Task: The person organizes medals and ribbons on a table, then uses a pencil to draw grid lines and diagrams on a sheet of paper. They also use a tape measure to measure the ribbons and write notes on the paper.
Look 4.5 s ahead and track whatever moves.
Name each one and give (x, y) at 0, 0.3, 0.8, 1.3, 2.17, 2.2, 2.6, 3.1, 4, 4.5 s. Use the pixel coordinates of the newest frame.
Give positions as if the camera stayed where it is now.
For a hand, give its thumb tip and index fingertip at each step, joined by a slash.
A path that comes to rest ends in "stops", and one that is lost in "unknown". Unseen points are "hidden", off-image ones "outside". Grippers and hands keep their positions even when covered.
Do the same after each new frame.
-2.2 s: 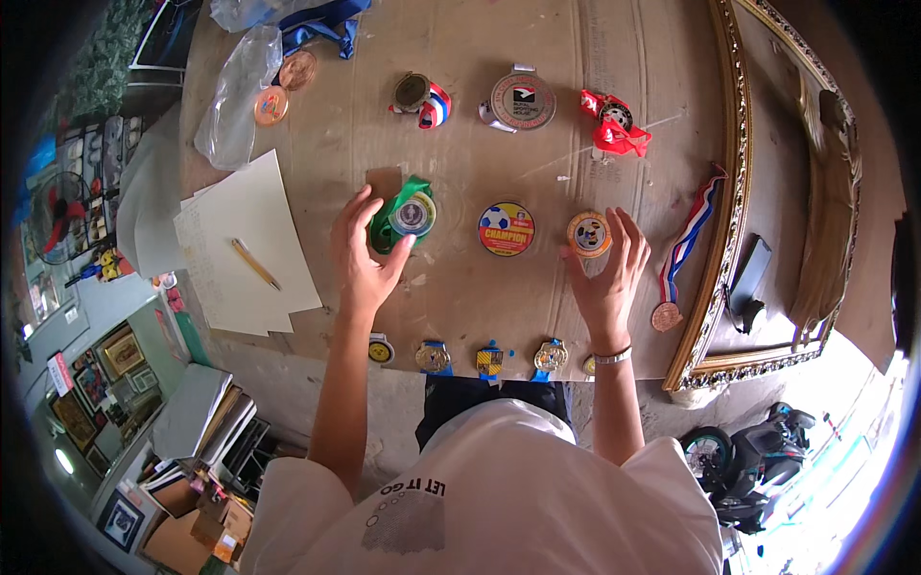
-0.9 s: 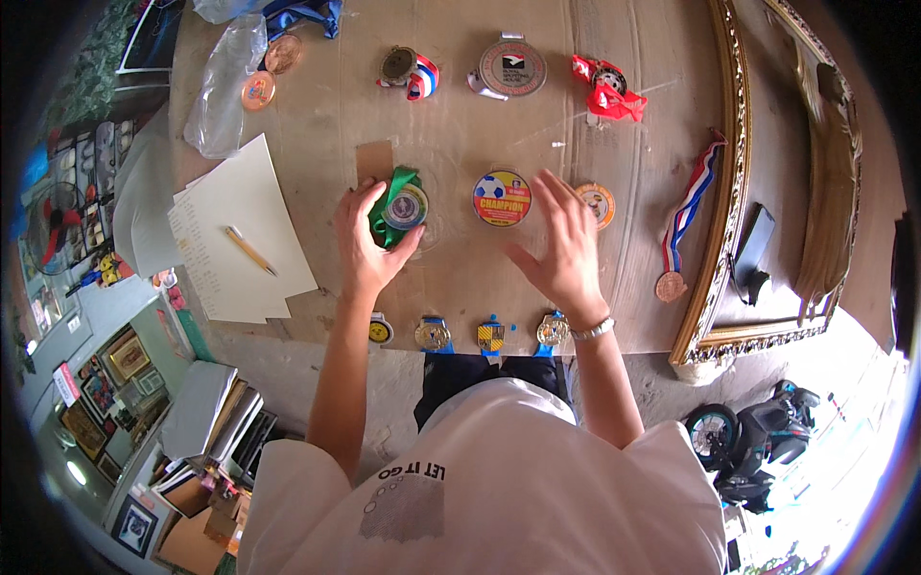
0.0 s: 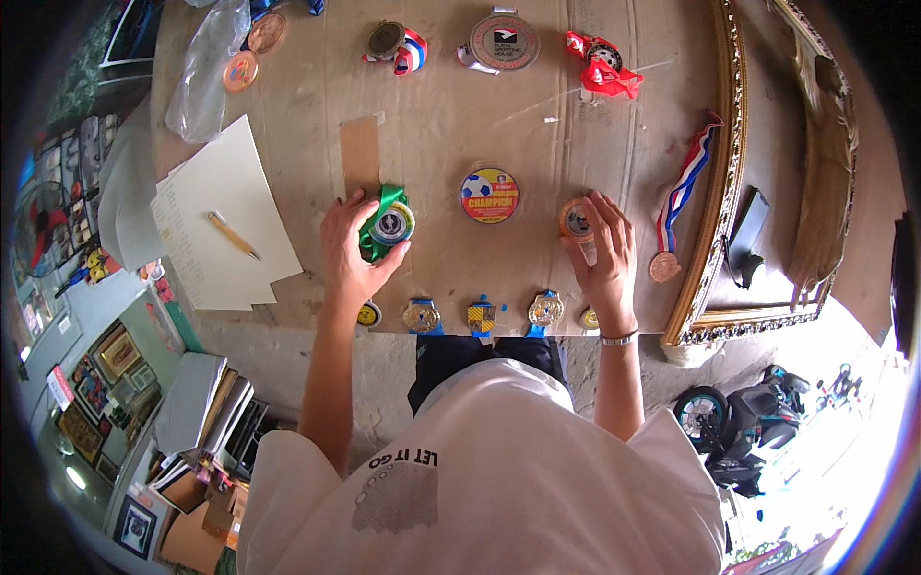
medal with green ribbon: (389, 224) (388, 229) (392, 243) (394, 247) stops
colorful Champion soccer medal: (489, 194) (489, 194) (489, 194) (489, 194) (487, 246) stops
small orange-rimmed medal: (580, 220) (581, 221) (581, 221) (568, 249) (565, 256) stops
dark bronze medal with bundled tricolor ribbon: (393, 45) (393, 45) (393, 45) (393, 45) (393, 45) (393, 45) (408, 64) (402, 166) (393, 161) (395, 162)
large silver medal with white ribbon: (504, 42) (504, 42) (504, 42) (504, 42) (504, 42) (504, 42) (480, 90) (483, 159) stops
medal with red ribbon: (603, 65) (603, 65) (603, 65) (603, 65) (603, 65) (603, 65) (603, 65) (603, 65) (584, 109) (573, 158)
left hand: (402, 240)/(373, 201) (401, 246)/(370, 209) (404, 258)/(376, 221) (403, 263)/(377, 226) (491, 271)/(496, 232) (491, 269)/(496, 231) (404, 64)/(413, 43) (402, 184)/(416, 165) (382, 181)/(380, 156) (386, 182)/(386, 154)
right hand: (568, 239)/(586, 197) (493, 228)/(495, 170) (540, 243)/(571, 195) (558, 267)/(578, 228) (503, 76)/(506, 22) (500, 64)/(497, 12) (479, 115)/(470, 68) (486, 177)/(487, 117) (585, 132)/(577, 95) (566, 185)/(570, 148)

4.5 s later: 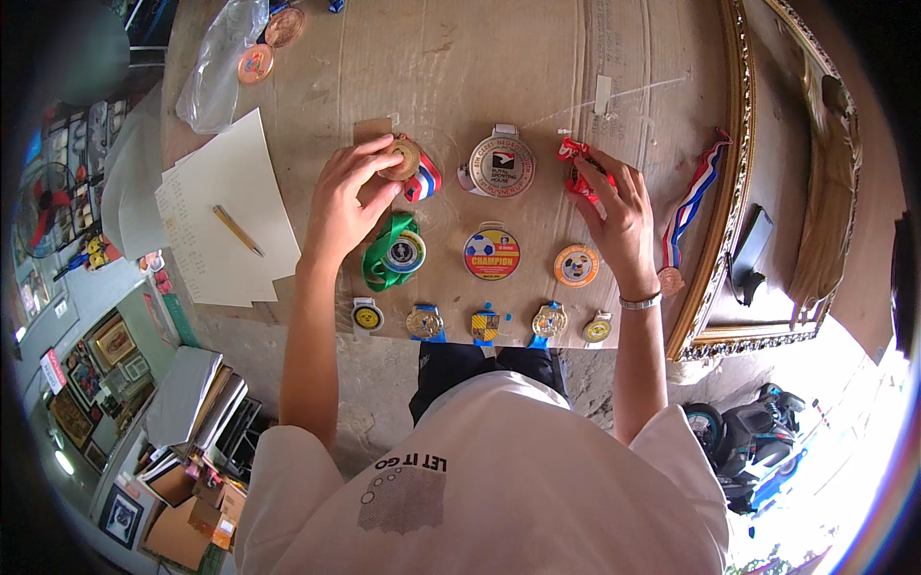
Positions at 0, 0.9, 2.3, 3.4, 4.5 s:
medal with green ribbon: (399, 252) (399, 252) (399, 252) (386, 188) (386, 193)
small orange-rimmed medal: (577, 264) (577, 264) (577, 264) (575, 265) (585, 187)
dark bronze medal with bundled tricolor ribbon: (407, 164) (416, 162) (394, 68) stops
medal with red ribbon: (584, 170) (605, 174) (592, 78) stops
left hand: (397, 184)/(398, 156) (421, 180)/(410, 162) (379, 178)/(373, 168) (396, 214)/(390, 193) (247, 57)/(231, 51)
right hand: (576, 196)/(582, 159) (523, 210)/(535, 150) (605, 94)/(591, 60) (566, 286)/(578, 242) (628, 253)/(637, 229)

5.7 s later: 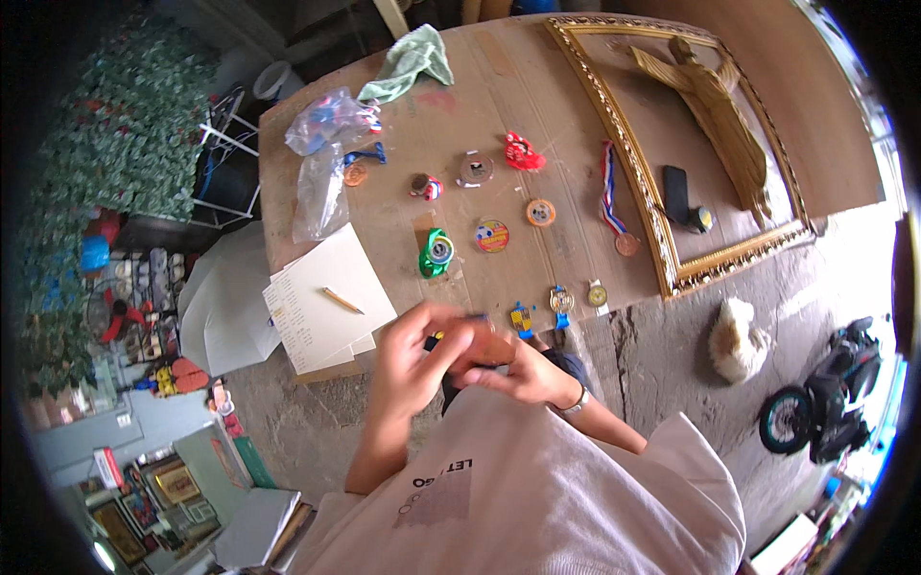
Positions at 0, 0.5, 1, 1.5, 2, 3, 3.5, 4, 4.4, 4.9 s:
copper medal with navy ribbon: (482, 345) (507, 278) (506, 282) (510, 287) (513, 325) (432, 303) stops
copper medal with long tricolor ribbon: (626, 244) (626, 244) (626, 244) (633, 243) (760, 211) (488, 417) (454, 436) (444, 436) (461, 375) (505, 281)
left hand: (468, 327)/(465, 325) (505, 269)/(497, 270) (478, 267)/(466, 272) (517, 291)/(504, 270) (528, 334)/(519, 323) (489, 398)/(501, 401) (464, 415)/(483, 410) (456, 424)/(462, 417) (458, 357)/(463, 351) (508, 276)/(499, 270)
right hand: (470, 382)/(458, 362) (525, 367)/(526, 369) (613, 262)/(630, 252) (620, 244)/(630, 240) (779, 219)/(770, 212) (501, 411)/(497, 402) (493, 422)/(496, 416) (470, 425)/(470, 411) (478, 378)/(471, 375) (531, 357)/(532, 364)

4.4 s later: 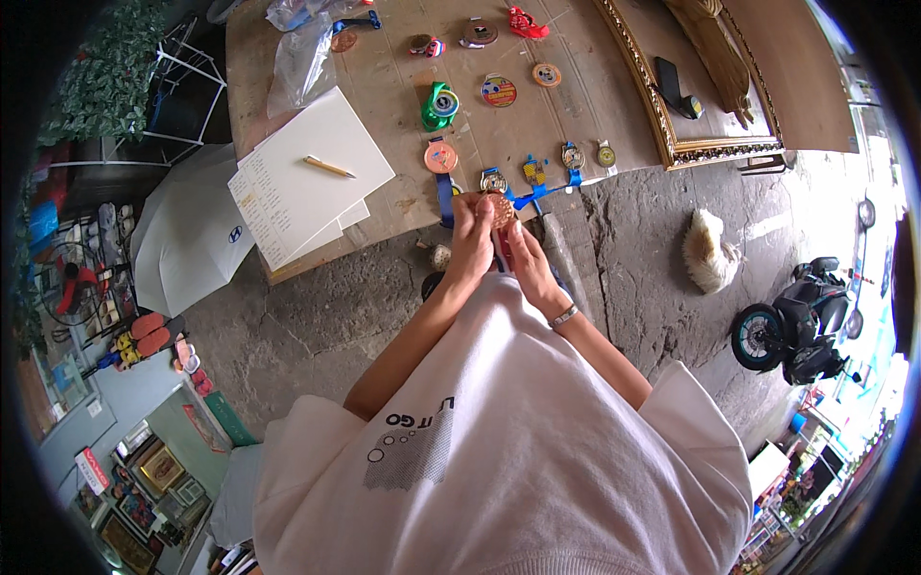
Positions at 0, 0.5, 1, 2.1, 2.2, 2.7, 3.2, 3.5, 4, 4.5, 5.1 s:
copper medal with navy ribbon: (343, 40) (343, 40) (326, 48) (474, 154) (466, 178) (479, 183) (557, 130) (567, 122) stops
copper medal with long tricolor ribbon: (498, 210) (515, 140) stops
yellow mechanical pencil: (330, 167) (330, 167) (330, 167) (330, 167) (330, 167) (330, 167) (330, 167) (330, 167) (330, 167) (330, 167) (361, 137)
cream sheet with handwritten lists: (311, 174) (311, 174) (311, 174) (311, 174) (311, 174) (311, 174) (311, 174) (311, 174) (311, 174) (311, 174) (337, 183)
left hand: (484, 201)/(485, 199) (513, 141)/(504, 135) (341, 53)/(329, 53) (501, 185)/(486, 166) (465, 174)/(458, 171) (467, 170)/(460, 159) (556, 121)/(543, 123) (564, 102)/(545, 103) (831, 202)/(829, 206) (510, 143)/(481, 154) (269, 229)/(263, 234)
right hand: (506, 226)/(494, 228) (539, 227)/(539, 236) (588, 255)/(585, 256) (486, 190)/(474, 161) (502, 205)/(494, 213) (537, 286)/(541, 284) (584, 207)/(580, 215) (585, 228)/(583, 227) (612, 214)/(610, 209) (465, 165)/(463, 160) (360, 148)/(364, 142)

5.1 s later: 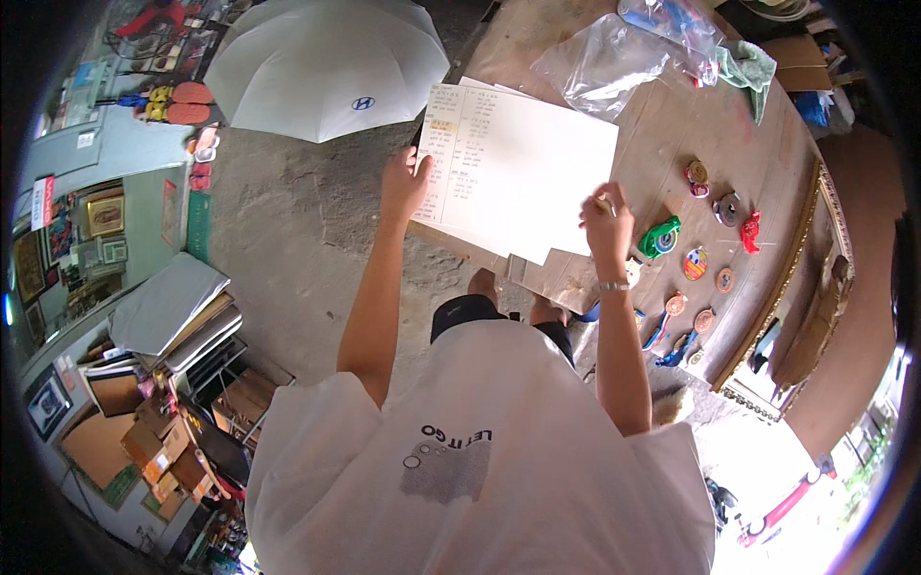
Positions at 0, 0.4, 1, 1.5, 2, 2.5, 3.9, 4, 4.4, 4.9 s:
yellow mechanical pencil: (606, 206) (604, 225) (690, 280) (751, 329) (766, 327) (761, 328) hidden hidden (162, 355) (172, 402)
cream sheet with handwritten lists: (515, 170) (519, 165) (643, 199) (691, 215) (701, 239) (697, 236) hidden hidden hidden hidden
cream sheet with faint pencil notes: (525, 253) (513, 216) (495, 161) (499, 165) (313, 180) (382, 168) hidden hidden hidden hidden
left hand: (430, 158)/(414, 151) (432, 152)/(428, 142) (494, 168)/(455, 136) (451, 146)/(432, 138) (338, 136)/(390, 146) (406, 137)/(440, 154) (328, 349)/(325, 346) (272, 333)/(271, 327) (178, 355)/(179, 353) (176, 391)/(184, 393)
right hand: (586, 197)/(591, 194) (599, 220)/(607, 208) (664, 239)/(664, 233) (735, 285)/(746, 276) (763, 291)/(772, 289) (760, 295)/(769, 290) (336, 204)/(329, 183) (273, 244)/(267, 230) (179, 355)/(171, 358) (145, 366)/(142, 364)

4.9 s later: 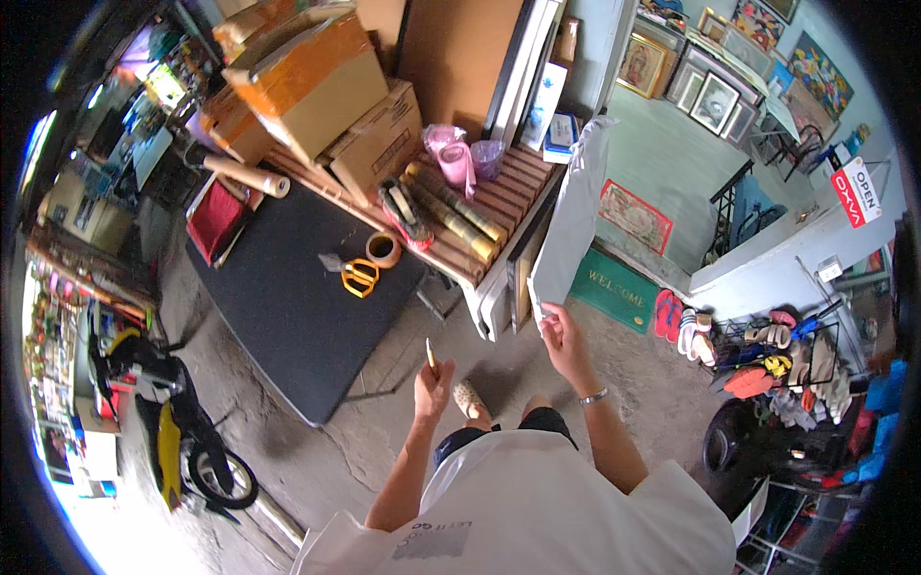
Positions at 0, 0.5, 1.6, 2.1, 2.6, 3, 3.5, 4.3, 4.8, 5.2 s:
yellow mechanical pencil: (430, 356) (427, 270) (469, 28) (440, 51) (453, 53) (452, 55) (465, 40) (639, 420) outside outside
black-edged frame with brown backing: (458, 65) (458, 65) (428, 30) (407, 50) (413, 31) (411, 27) (439, 19) (542, 75) hidden hidden
blank white sheet: hidden hidden (497, 45) (474, 54) (462, 56) (446, 67) (682, 167) outside outside outside
left hand: (448, 361)/(441, 378) (442, 263)/(449, 275) (490, 33)/(445, 8) (451, 49)/(411, 33) (457, 52)/(423, 29) (458, 54)/(423, 31) (481, 42)/(453, 25) (655, 434)/(636, 450) outside outside
right hand: (540, 323)/(543, 304) (503, 120)/(508, 115) (452, 104)/(466, 88) (450, 72)/(452, 59) (445, 71)/(451, 60) (446, 67)/(447, 63) (714, 236)/(717, 239) outside outside outside

